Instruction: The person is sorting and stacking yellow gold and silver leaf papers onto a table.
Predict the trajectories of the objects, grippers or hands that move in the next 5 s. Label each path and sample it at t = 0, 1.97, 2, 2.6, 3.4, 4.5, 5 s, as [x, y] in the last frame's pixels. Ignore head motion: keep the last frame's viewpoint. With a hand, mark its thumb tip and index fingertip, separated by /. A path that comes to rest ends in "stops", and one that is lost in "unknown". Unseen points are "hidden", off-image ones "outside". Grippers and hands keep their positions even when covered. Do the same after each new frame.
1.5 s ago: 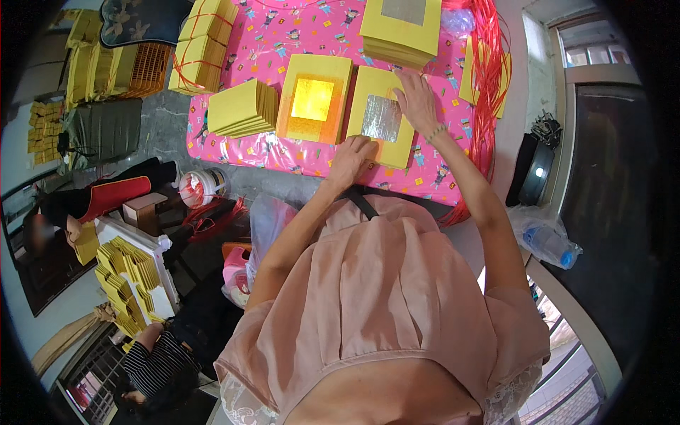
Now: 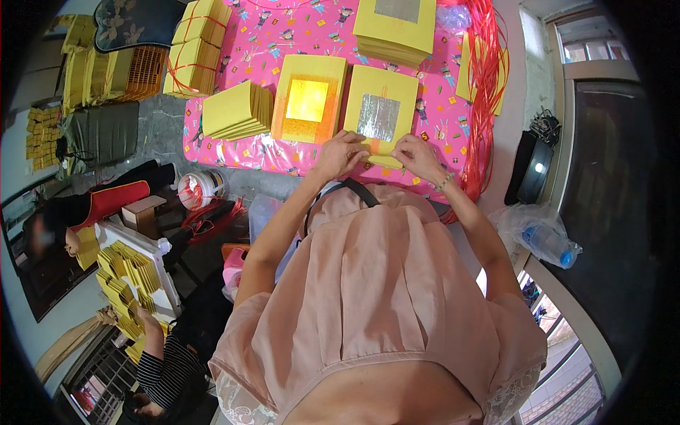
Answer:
yellow silver-leaf paper bunch: [379, 117] [383, 93] [383, 94] [382, 94] [384, 92] [396, 89] [438, 141]
left hand: [363, 155]/[365, 150] [390, 129]/[395, 98] [390, 129]/[395, 98] [390, 129]/[395, 99] [390, 133]/[394, 101] [384, 106]/[397, 86] [374, 165]/[382, 139]
right hand: [395, 155]/[399, 155] [386, 81]/[386, 71] [385, 81]/[386, 71] [386, 82]/[387, 72] [392, 116]/[397, 115] [421, 99]/[435, 91] [453, 155]/[460, 150]

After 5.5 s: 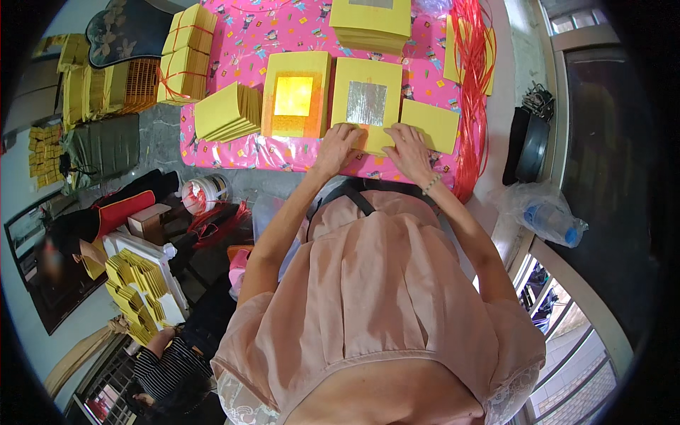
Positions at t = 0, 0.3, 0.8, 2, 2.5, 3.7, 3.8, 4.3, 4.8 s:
yellow silver-leaf paper bunch: [365, 104] [365, 104] [365, 104] [367, 105] [367, 105] [368, 82] stops
left hand: [359, 153]/[362, 132] [359, 153]/[364, 132] [359, 154]/[364, 133] [357, 151]/[359, 142] [355, 147]/[359, 142] [375, 124]/[380, 93] stops
right hand: [388, 149]/[389, 129] [380, 79]/[382, 58] [375, 75]/[378, 60] [383, 147]/[388, 147] [384, 143]/[389, 144] [388, 72]/[391, 65] [386, 69]/[389, 61] [372, 72]/[374, 63] [372, 73]/[373, 63]

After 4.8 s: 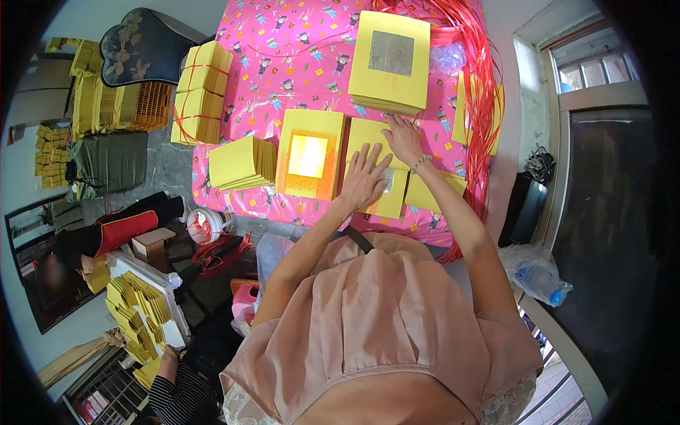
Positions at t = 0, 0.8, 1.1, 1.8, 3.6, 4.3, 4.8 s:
yellow silver-leaf paper bunch: [379, 145] [382, 142] [381, 145] [381, 143] [434, 190] [434, 191] [432, 196]
right hand: [384, 132]/[385, 121] [391, 169]/[394, 163] [391, 168]/[394, 161] [389, 165]/[393, 161] [452, 196]/[458, 192] [443, 202]/[452, 191] [392, 215]/[392, 199]

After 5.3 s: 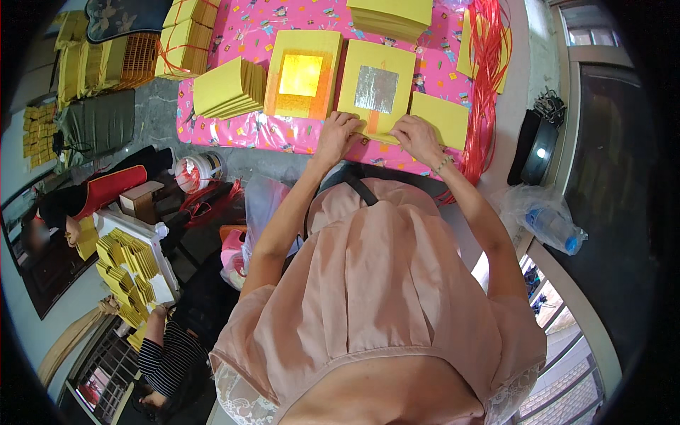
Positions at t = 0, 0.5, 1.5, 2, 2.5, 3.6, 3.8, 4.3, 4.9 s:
yellow silver-leaf paper bunch: [375, 90] [376, 91] [378, 70] [380, 69] [379, 69] [381, 67] [381, 67] [380, 67] [414, 77]
left hand: [359, 137]/[362, 122] [358, 136]/[362, 123] [375, 119]/[384, 90] [389, 116]/[391, 76] [388, 119]/[389, 77] [389, 120]/[389, 78] [382, 119]/[379, 77] [376, 100]/[373, 69] [391, 94]/[405, 75]
right hand: [393, 134]/[397, 131] [394, 127]/[400, 128] [402, 71]/[407, 69] [395, 54]/[398, 46] [384, 58]/[385, 48] [389, 93]/[396, 89] [388, 93]/[395, 89] [391, 94]/[393, 83] [444, 90]/[449, 85]

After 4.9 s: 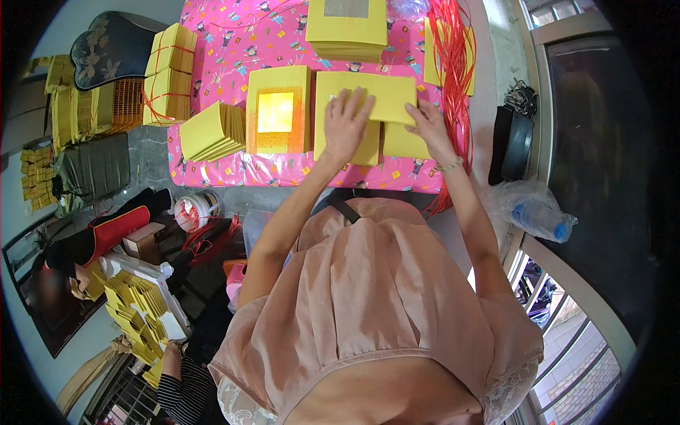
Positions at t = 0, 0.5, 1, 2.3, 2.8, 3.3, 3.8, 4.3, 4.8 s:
yellow silver-leaf paper bunch: [381, 98] [415, 135] stops
yellow silver-leaf paper bunch: hidden [347, 117] [347, 117] [347, 117] [347, 117] [349, 117] [348, 117] [348, 115] [347, 97]
left hand: [361, 118]/[371, 97] [402, 187]/[410, 159] [398, 188]/[405, 155] [395, 178]/[401, 152] [333, 165]/[335, 146] [335, 163]/[336, 147] [334, 160]/[335, 150] [336, 151]/[335, 143] [350, 146]/[354, 117]
right hand: [412, 104]/[417, 98] [437, 145]/[436, 137] [434, 141]/[438, 134] [415, 142]/[417, 131] [371, 167]/[369, 151] [371, 155]/[375, 153] [370, 151]/[375, 152] [368, 152]/[370, 144] [372, 99]/[374, 94]

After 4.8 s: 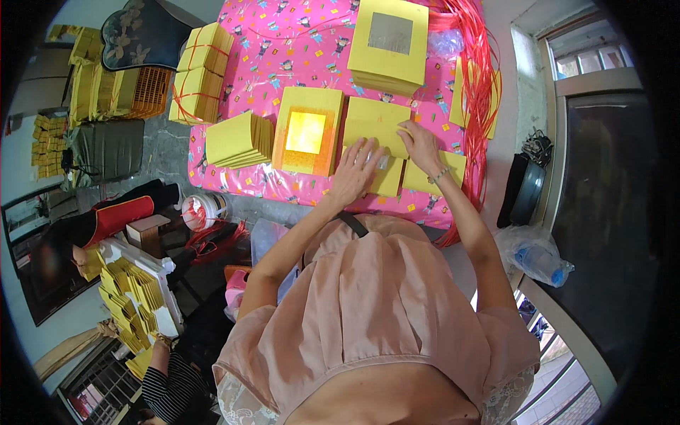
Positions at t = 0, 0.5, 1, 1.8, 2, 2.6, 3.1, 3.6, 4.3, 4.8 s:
yellow silver-leaf paper bunch: [377, 127] [377, 123] [378, 124] [379, 123] [379, 124] [378, 124] [380, 119] [404, 125] [433, 168] [431, 169]
left hand: [373, 174]/[381, 148] [383, 160]/[388, 129] [383, 161]/[387, 131] [386, 163]/[388, 132] [387, 164]/[387, 131] [382, 164]/[375, 126] [372, 146]/[372, 119] [383, 142]/[396, 129] [412, 191]/[423, 182] [409, 191]/[420, 183]
right hand: [400, 132]/[402, 127] [390, 110]/[392, 100] [383, 111]/[384, 103] [391, 145]/[396, 143] [389, 144]/[395, 143] [387, 145]/[394, 141] [390, 143]/[393, 140] [432, 141]/[443, 131] [450, 178]/[456, 168] [444, 182]/[453, 173]

